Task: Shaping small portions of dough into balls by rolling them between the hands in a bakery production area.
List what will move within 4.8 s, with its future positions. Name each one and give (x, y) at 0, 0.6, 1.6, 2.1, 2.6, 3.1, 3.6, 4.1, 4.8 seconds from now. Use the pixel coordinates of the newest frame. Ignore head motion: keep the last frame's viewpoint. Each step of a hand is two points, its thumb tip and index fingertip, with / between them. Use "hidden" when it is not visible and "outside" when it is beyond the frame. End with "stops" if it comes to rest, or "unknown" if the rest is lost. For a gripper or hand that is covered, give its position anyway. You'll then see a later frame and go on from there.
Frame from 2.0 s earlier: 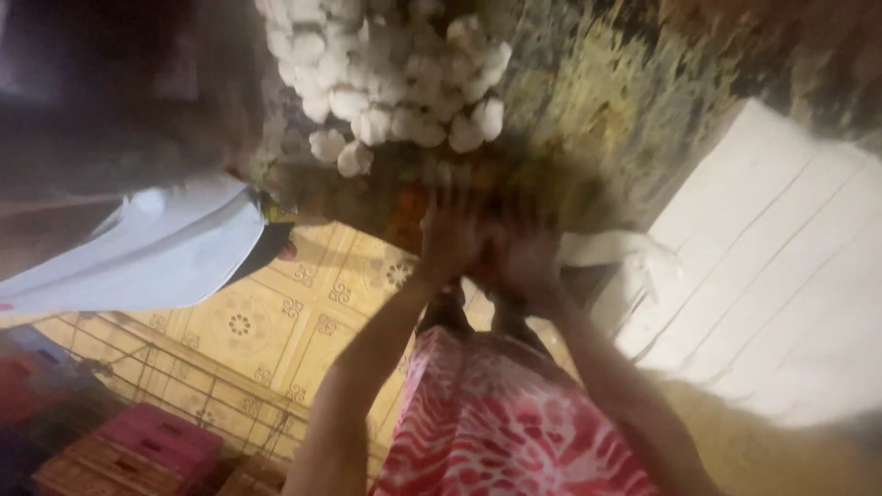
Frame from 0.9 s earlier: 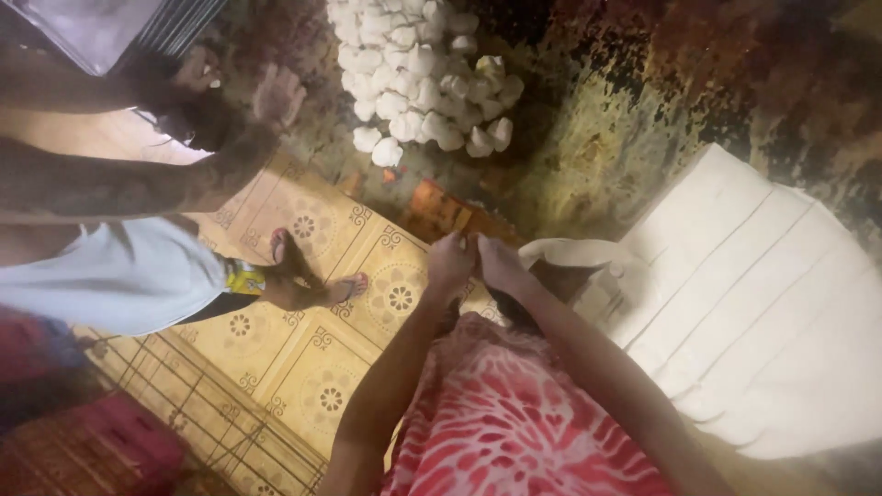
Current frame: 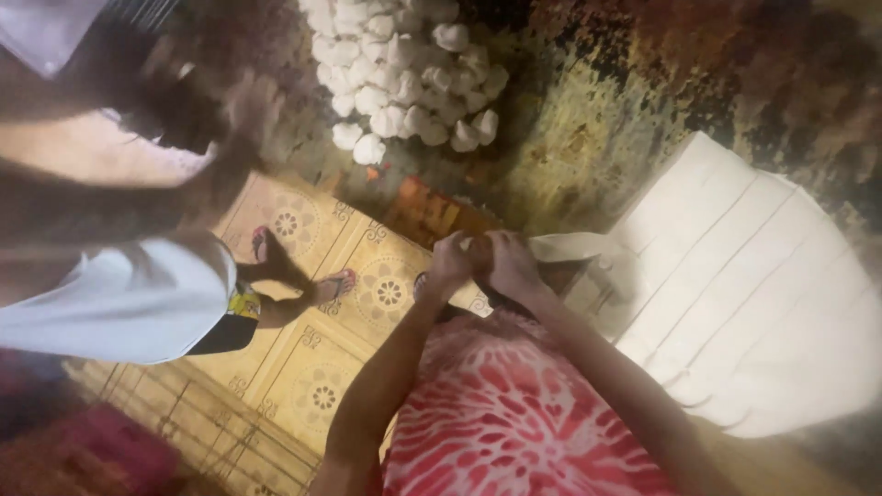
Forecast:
long white dough strip: (572, 248) (581, 258) (579, 270) (587, 274) (587, 273) (581, 276) (578, 288) (579, 287) (546, 252)
left hand: (478, 241)/(475, 239) (473, 217)/(446, 165) (468, 184)/(451, 175) (518, 270)/(518, 253) (521, 270)/(522, 255) (533, 254)/(532, 253) (486, 179)/(460, 151) (524, 262)/(525, 246) (499, 185)/(479, 154)
right hand: (496, 268)/(485, 232) (479, 228)/(478, 220) (478, 255)/(487, 252) (528, 280)/(518, 262) (531, 298)/(522, 258) (518, 277)/(531, 252) (500, 237)/(507, 228) (517, 266)/(521, 252) (514, 240)/(518, 229)

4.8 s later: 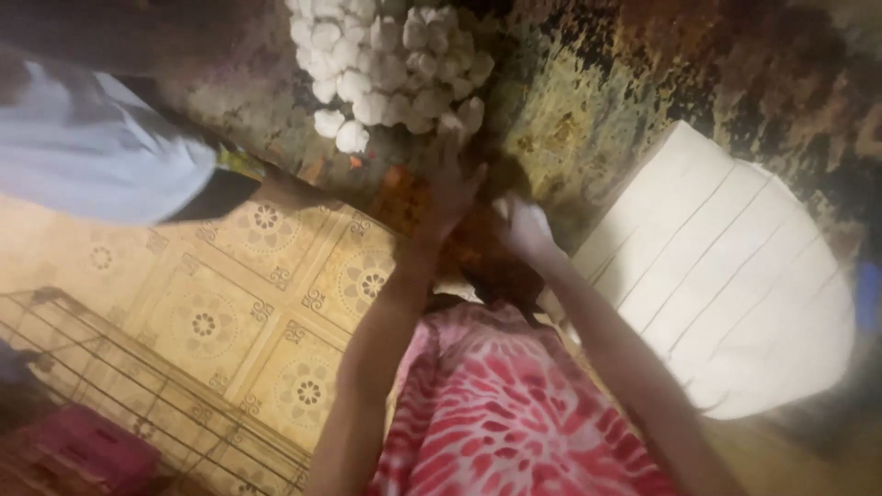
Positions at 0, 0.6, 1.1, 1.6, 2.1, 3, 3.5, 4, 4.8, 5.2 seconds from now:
long white dough strip: (531, 234) (515, 243) (497, 234) (486, 241) (491, 240) hidden hidden hidden hidden hidden
long white dough strip: (635, 209) (635, 209) (635, 209) (635, 209) (635, 209) (635, 209) (635, 209) (643, 214) (525, 211) (570, 239)
left hand: (483, 164)/(463, 133) (514, 234)/(513, 222) (486, 195)/(474, 198) (480, 237)/(483, 224) (498, 235)/(493, 231) (488, 275)/(487, 257) (601, 267)/(586, 257) (652, 173)/(654, 168) (491, 204)/(479, 182) (499, 267)/(506, 228)
right hand: (499, 223)/(503, 211) (506, 256)/(513, 222) (484, 245)/(492, 242) (496, 250)/(484, 230) (498, 264)/(493, 224) (482, 255)/(497, 231) (675, 277)/(681, 264) (592, 272)/(632, 260) (553, 291)/(564, 276) (560, 274)/(564, 253)

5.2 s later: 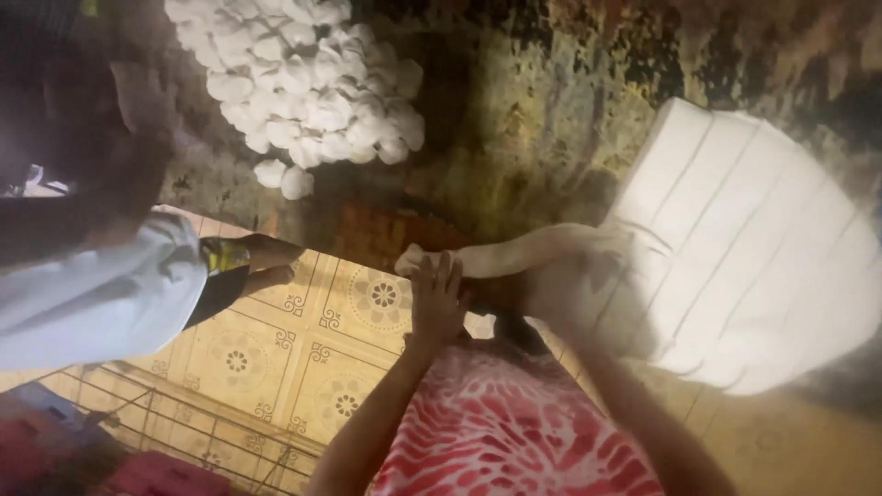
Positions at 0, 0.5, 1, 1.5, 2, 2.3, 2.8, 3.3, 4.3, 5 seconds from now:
long white dough strip: (537, 247) (530, 240) (551, 247) (545, 251) (556, 270) (556, 259) (555, 278) (571, 255) (564, 276) (580, 262)
small white dough ball: hidden hidden hidden (422, 277) (331, 194) stops
small white dough ball: hidden hidden hidden hidden hidden (446, 293) (419, 270) (353, 201) stops
small white dough ball: hidden hidden hidden hidden hidden hidden hidden hidden (407, 245) (376, 205)
left hand: (466, 295)/(461, 257) (424, 208)/(390, 173) (441, 289)/(430, 273) (428, 282)/(428, 298) (429, 303)/(398, 264) (447, 285)/(444, 284) (426, 261)/(413, 264) (473, 291)/(470, 276) (415, 292)/(405, 268) (487, 278)/(484, 276)
right hand: (531, 288)/(532, 264) (455, 223)/(466, 191) (440, 320)/(441, 290) (443, 302)/(456, 290) (441, 299)/(440, 290) (454, 322)/(450, 283) (442, 343)/(452, 332) (494, 309)/(474, 277) (455, 282)/(461, 251) (501, 310)/(485, 274)

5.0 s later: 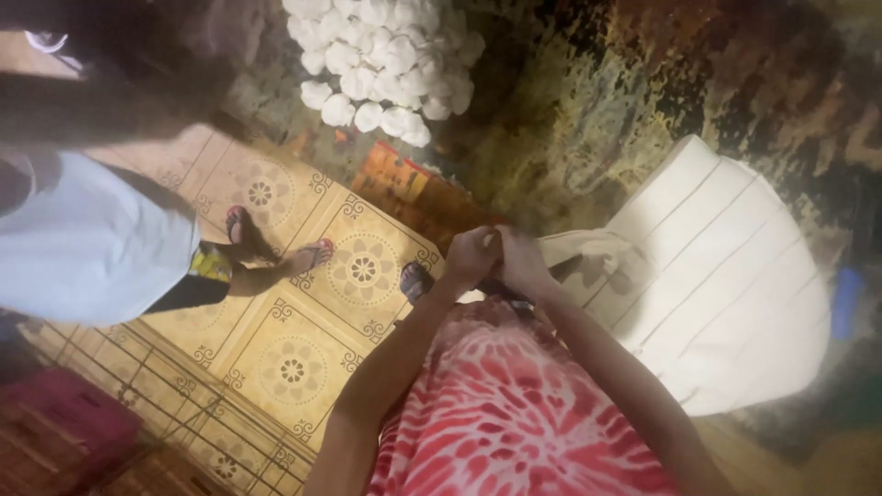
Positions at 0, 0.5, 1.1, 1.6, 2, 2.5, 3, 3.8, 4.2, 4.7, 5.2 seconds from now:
long white dough strip: (582, 245) (575, 263) (596, 253) (593, 257) (595, 267) (608, 267) (601, 257) (586, 266) (581, 266) (555, 258) (526, 245)
small white dough ball: (489, 241) (418, 142) (421, 135) stops
small white dough ball: hidden hidden hidden (493, 215) (474, 183) (451, 144) stops
small white dough ball: hidden hidden hidden hidden hidden (529, 242) (491, 182) (505, 88) stops
small white dough ball: hidden hidden hidden hidden hidden hidden hidden (529, 241) (527, 224) (494, 121) (494, 121)
left hand: (498, 231)/(494, 231) (457, 189)/(429, 154) (519, 255)/(521, 237) (503, 204)/(496, 221) (506, 231)/(496, 192) (541, 236)/(539, 234) (521, 184)/(500, 177) (540, 244)/(540, 232) (544, 222)/(531, 225) (513, 207)/(510, 172) (517, 239)/(510, 228)
right hand: (502, 265)/(496, 229) (456, 240)/(467, 242) (508, 261)/(515, 252) (510, 253)/(513, 236) (502, 247)/(499, 221) (532, 262)/(546, 239) (510, 249)/(511, 247) (535, 263)/(542, 236) (525, 249)/(536, 239) (502, 233)/(509, 208) (504, 260)/(521, 214)

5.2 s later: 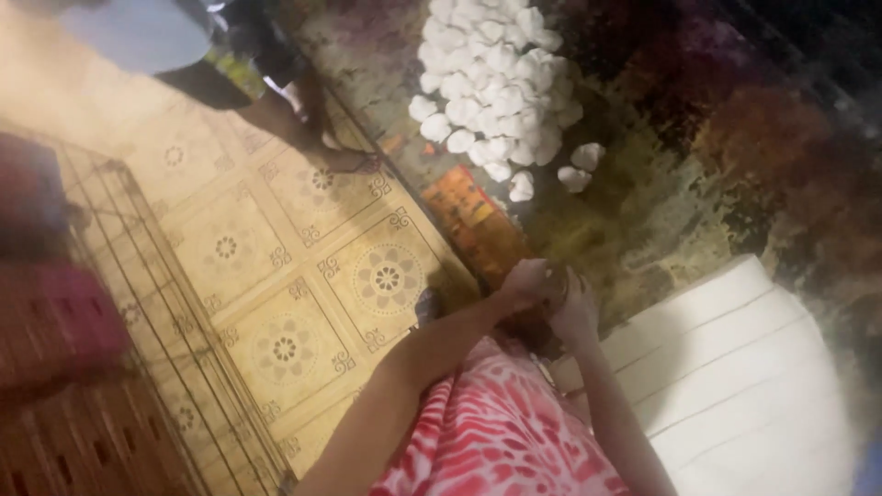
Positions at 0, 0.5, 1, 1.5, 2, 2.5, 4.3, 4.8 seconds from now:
long white dough strip: (661, 322) (661, 322) (661, 322) (661, 322) (661, 322) (661, 322) (664, 321) (553, 284)
left hand: (559, 288)/(554, 276) (548, 271)/(539, 272) (550, 245)/(542, 212) (567, 283)/(558, 284) (536, 211)/(516, 169) (484, 297)/(491, 291) unknown
right hand: (540, 303)/(569, 267) (536, 294)/(547, 307) (536, 295)/(547, 278) (535, 305)/(549, 270) (483, 265)/(492, 253) (465, 283)/(483, 279) (602, 350)/(657, 357) (586, 337)/(600, 341)

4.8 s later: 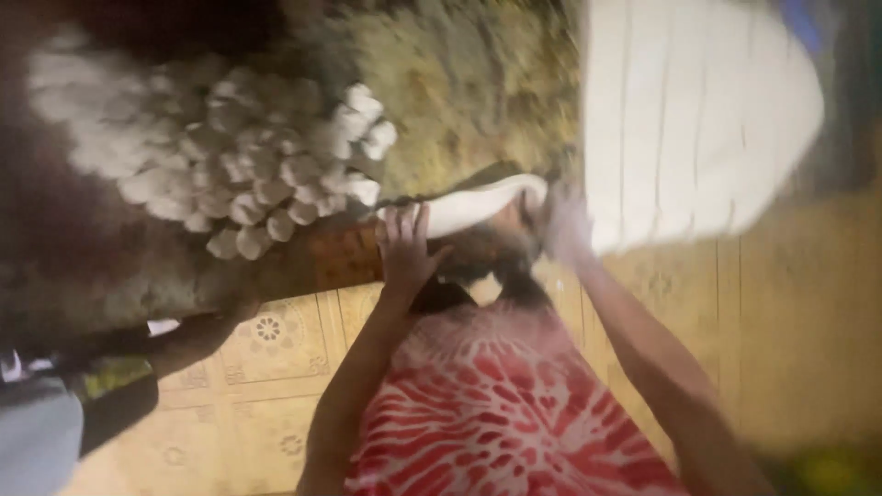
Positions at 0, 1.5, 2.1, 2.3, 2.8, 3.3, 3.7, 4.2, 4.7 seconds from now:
long white dough strip: (471, 207) (535, 183) (556, 176) (558, 172) (567, 171) (572, 173) (568, 171) (574, 168) (589, 187)
left hand: (447, 252)/(424, 205) (446, 249)/(432, 234) (451, 218)/(456, 236) (452, 216)/(455, 236) (474, 235)/(469, 234) (459, 217)/(463, 232) (487, 224)/(447, 196) (469, 210)/(474, 226) (464, 206)/(433, 180)
right hand: (537, 221)/(547, 209) (453, 264)/(446, 236) (476, 248)/(478, 232) (478, 260)/(482, 244) (484, 265)/(464, 232) (485, 255)/(494, 240) (477, 238)/(461, 216) (487, 237)/(491, 221) (469, 236)/(472, 221)

